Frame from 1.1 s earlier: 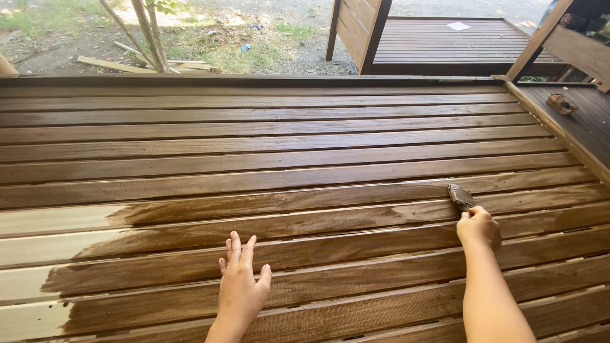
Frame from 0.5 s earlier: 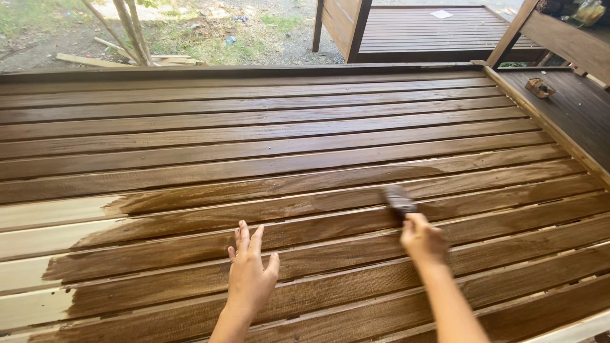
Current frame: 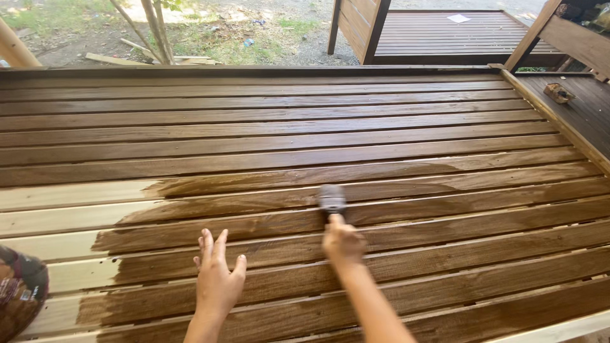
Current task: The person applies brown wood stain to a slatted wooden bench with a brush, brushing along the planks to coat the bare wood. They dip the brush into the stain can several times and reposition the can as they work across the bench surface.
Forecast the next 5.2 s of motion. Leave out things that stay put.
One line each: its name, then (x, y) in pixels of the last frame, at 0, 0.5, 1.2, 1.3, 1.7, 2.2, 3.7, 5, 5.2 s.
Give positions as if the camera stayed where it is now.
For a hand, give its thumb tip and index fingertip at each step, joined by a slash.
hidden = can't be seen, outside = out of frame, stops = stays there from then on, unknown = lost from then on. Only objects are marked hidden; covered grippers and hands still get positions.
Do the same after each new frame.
stain-covered paintbrush with yellow and black handle: (333, 204) (302, 221) (241, 259) (194, 274) (365, 252) (191, 287) (253, 335) outside (241, 313)
left hand: (242, 256)/(221, 231) (220, 268)/(197, 241) (194, 291)/(168, 265) (184, 293)/(158, 267) (184, 304)/(160, 276) (126, 331)/(99, 304) outside/(110, 337) outside outside
right hand: (330, 222)/(334, 216) (314, 239)/(313, 234) (242, 294)/(247, 272) (201, 301)/(201, 283) (377, 277)/(375, 267) (209, 317)/(203, 305) (282, 328)/(269, 329) outside (253, 335)/(257, 325)

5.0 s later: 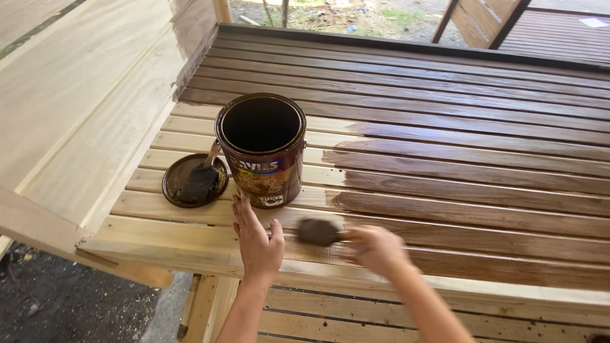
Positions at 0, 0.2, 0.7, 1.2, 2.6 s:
stain-covered paintbrush with yellow and black handle: (330, 233) (431, 237) (335, 138) (337, 126) (535, 168)
open maroon can of wood stain: (262, 151) (262, 151) (265, 153) (275, 148) (466, 180)
left hand: (275, 219)/(243, 194) (270, 211)/(235, 185) (250, 182)/(223, 149) (264, 188)/(238, 143) (436, 212)/(419, 162)
right hand: (362, 245)/(343, 235) (447, 254)/(445, 249) (326, 159)/(322, 161) (330, 146)/(320, 146) (526, 187)/(506, 185)

